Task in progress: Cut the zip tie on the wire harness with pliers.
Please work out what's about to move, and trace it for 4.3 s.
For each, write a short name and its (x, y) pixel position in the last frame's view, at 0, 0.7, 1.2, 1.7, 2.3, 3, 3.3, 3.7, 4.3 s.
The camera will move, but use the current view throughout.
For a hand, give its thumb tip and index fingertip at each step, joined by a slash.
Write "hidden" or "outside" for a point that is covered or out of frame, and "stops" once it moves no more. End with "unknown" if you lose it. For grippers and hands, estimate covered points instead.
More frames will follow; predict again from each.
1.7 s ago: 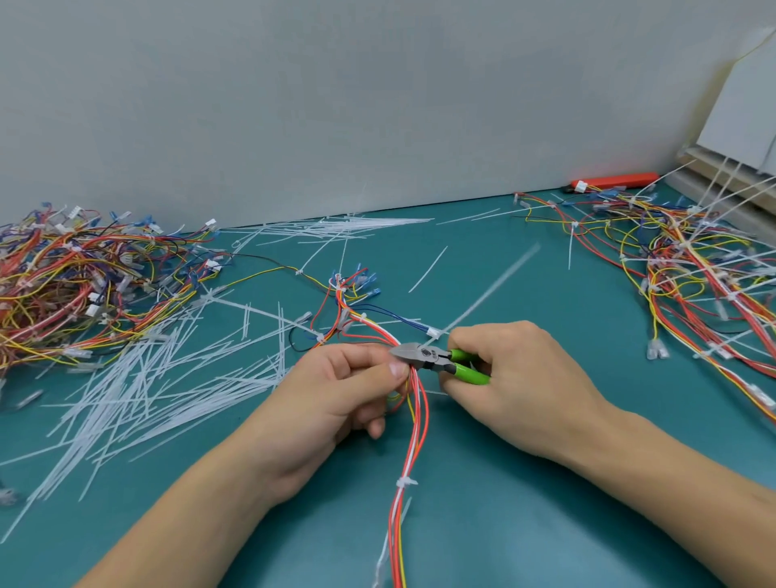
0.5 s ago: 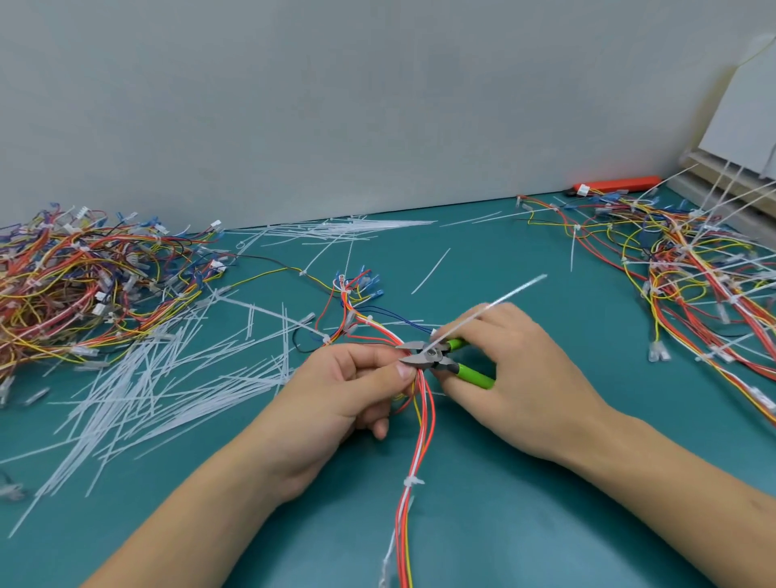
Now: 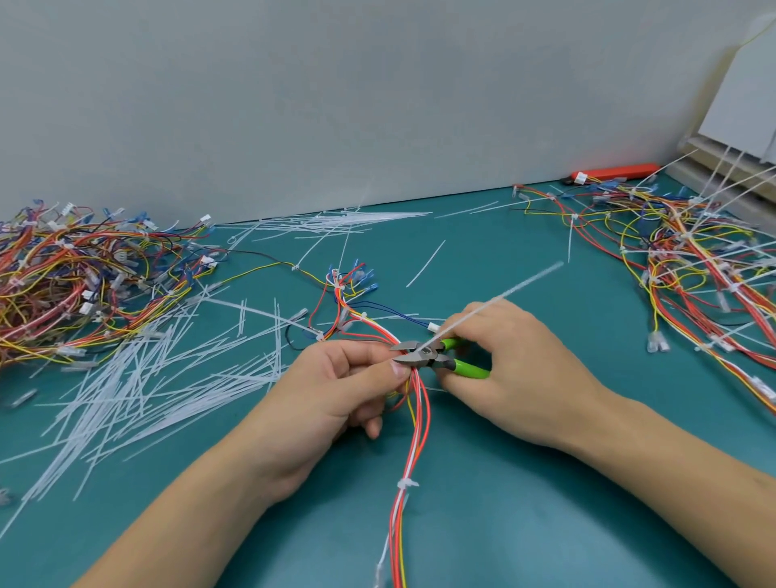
left hand: (407, 372)/(417, 381) (407, 376)/(421, 376) (408, 377)/(411, 391) (408, 375)/(420, 377) (408, 375)/(416, 383) (412, 377)/(415, 389) (411, 375)/(416, 384) (411, 377)/(421, 385) (409, 376)/(409, 395)
right hand: (440, 370)/(442, 369) (444, 372)/(428, 343) (454, 374)/(485, 371) (443, 372)/(431, 349) (441, 371)/(440, 363) (452, 372)/(473, 373) (437, 372)/(434, 365) (438, 370)/(428, 355) (448, 370)/(470, 375)

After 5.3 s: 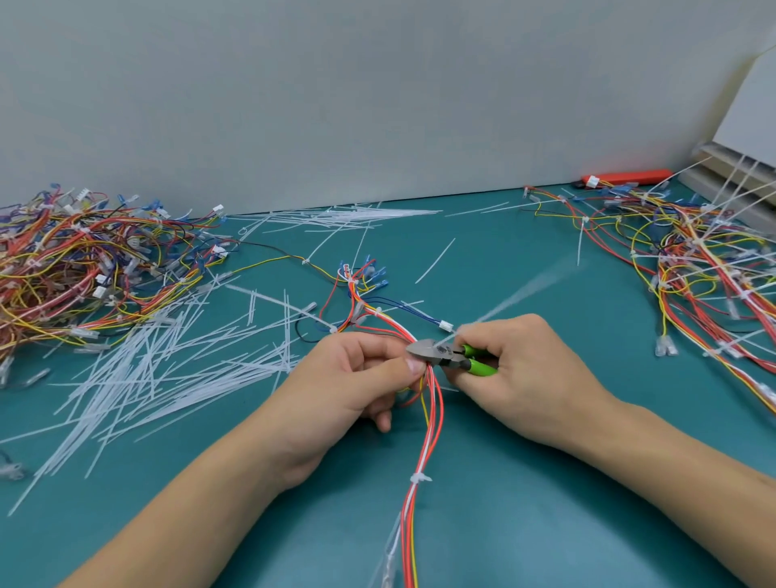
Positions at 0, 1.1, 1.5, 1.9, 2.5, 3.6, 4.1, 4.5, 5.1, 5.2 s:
right hand: (459, 366)/(474, 370) (461, 362)/(494, 369) (460, 367)/(451, 350) (462, 368)/(447, 345) (458, 365)/(469, 369) (456, 359)/(476, 368) (452, 362)/(440, 343) (460, 361)/(499, 370) (456, 364)/(437, 343) (458, 362)/(458, 362)

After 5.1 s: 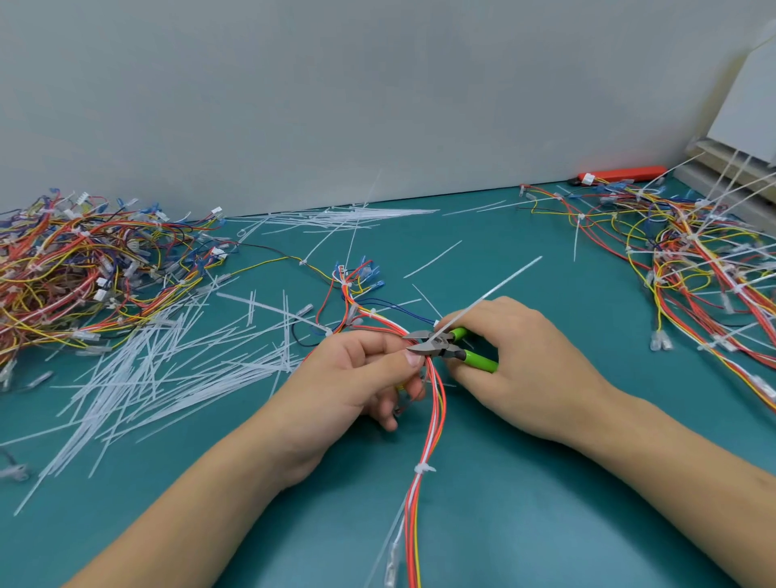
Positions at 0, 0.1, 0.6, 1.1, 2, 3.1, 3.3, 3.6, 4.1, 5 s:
right hand: (453, 360)/(435, 340) (456, 358)/(455, 359) (439, 353)/(437, 335) (446, 353)/(463, 363) (449, 358)/(439, 344) (449, 358)/(434, 345) (446, 359)/(436, 351) (444, 357)/(438, 353) (453, 356)/(461, 365) (455, 356)/(446, 361)

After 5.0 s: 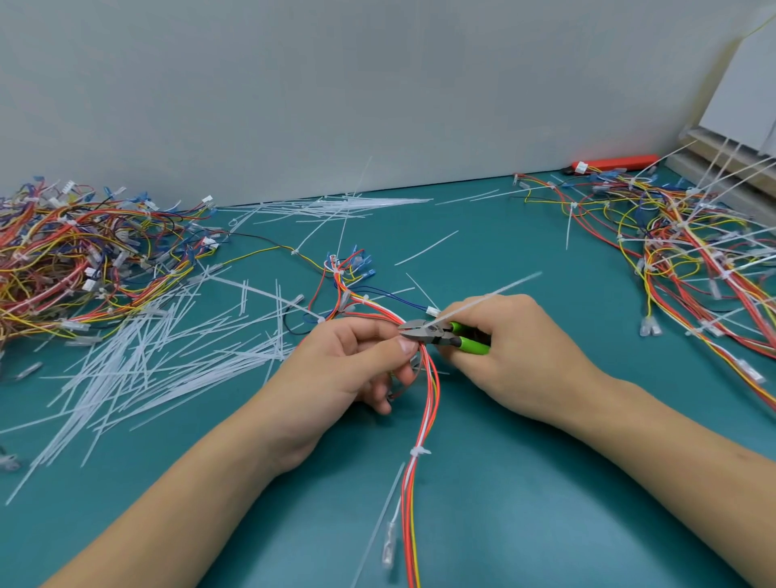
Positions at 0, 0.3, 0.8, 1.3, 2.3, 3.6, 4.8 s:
green-handled cutting pliers: (451, 336) (451, 338) (451, 337) (451, 338) (450, 338) (497, 279) (460, 330)
left hand: (415, 350)/(417, 361) (413, 348)/(418, 362) (413, 349)/(414, 362) (413, 345)/(418, 358) (414, 349)/(413, 359) (411, 335)/(411, 351) (408, 334)/(407, 353)
right hand: (448, 342)/(439, 348) (448, 342)/(461, 352) (448, 342)/(457, 356) (436, 339)/(461, 355) (435, 345)/(438, 362) (462, 283)/(462, 291) (442, 344)/(444, 351)

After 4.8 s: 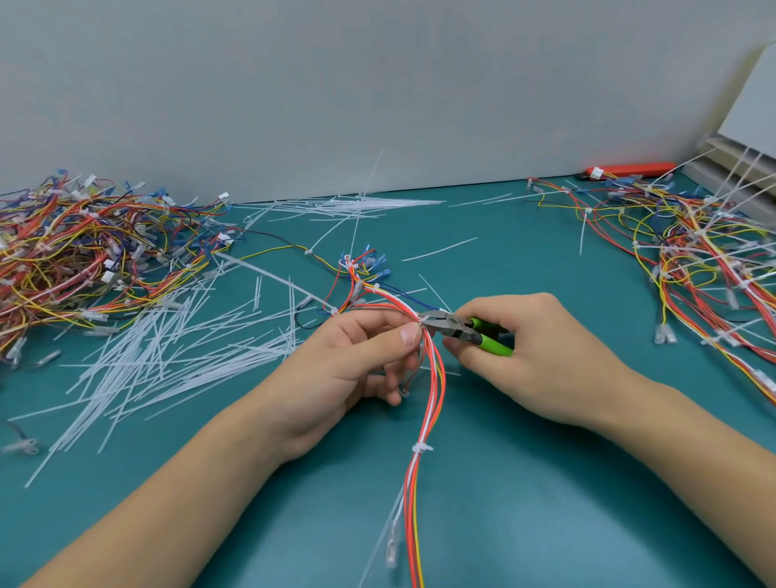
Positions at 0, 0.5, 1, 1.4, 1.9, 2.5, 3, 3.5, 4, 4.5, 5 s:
green-handled cutting pliers: (473, 332) (472, 334) (470, 334) (470, 334) (469, 335) (470, 337) (522, 273) (480, 301) (517, 275) (474, 307) (495, 290)
red, yellow and white wire harness: (429, 339) (428, 341) (429, 341) (430, 343) (431, 343) (433, 347) (434, 347) (451, 324) (479, 305) (444, 331) (471, 348)
left hand: (423, 334)/(421, 352) (422, 336)/(421, 353) (423, 335)/(421, 354) (424, 338)/(422, 355) (424, 340)/(422, 356) (423, 343)/(424, 360) (425, 341)/(430, 354) (422, 327)/(417, 320) (355, 278)/(355, 274) (345, 266)/(354, 257) (401, 305)/(409, 294)
right hand: (455, 345)/(456, 352) (449, 347)/(457, 358) (448, 347)/(451, 353) (447, 344)/(462, 359) (455, 346)/(466, 358) (457, 345)/(480, 359) (488, 272)/(485, 296) (440, 332)/(436, 314) (471, 309)/(468, 308) (433, 341)/(439, 333) (453, 316)/(443, 310)

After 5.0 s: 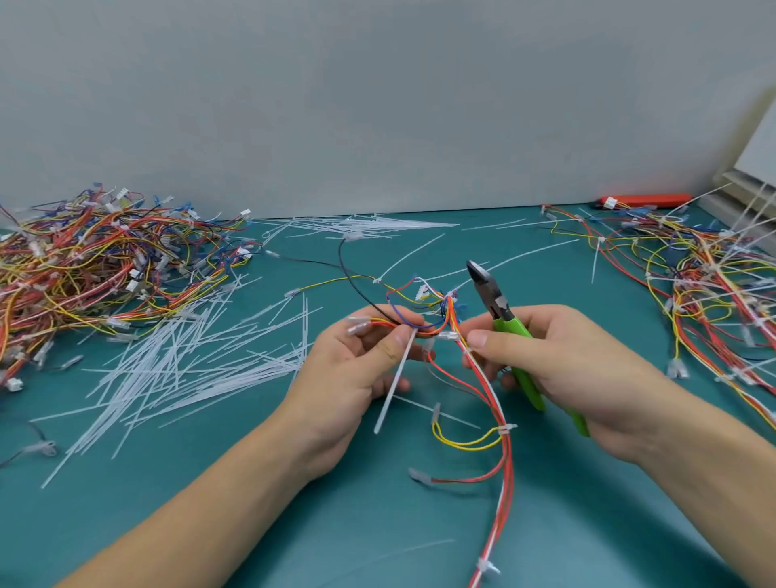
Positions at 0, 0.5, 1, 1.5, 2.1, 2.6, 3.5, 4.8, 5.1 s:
green-handled cutting pliers: (504, 318) (511, 317) (516, 307) (486, 307) (464, 321) (480, 297) (453, 338) stops
red, yellow and white wire harness: (479, 373) (479, 379) (462, 384) (465, 380) (465, 388) (455, 384) (456, 390) (452, 397) (441, 401)
left hand: (412, 327)/(420, 318) (410, 331)/(421, 323) (405, 321)/(417, 326) (402, 325)/(423, 316) (419, 340)/(404, 344) (409, 326)/(418, 332) stops
right hand: (463, 340)/(453, 335) (478, 356)/(463, 344) (485, 316)/(466, 323) (481, 352)/(462, 318) (470, 369)/(442, 331) (480, 338)/(455, 298) (453, 372)/(436, 317) (451, 366)/(447, 313) (451, 358)/(446, 313)

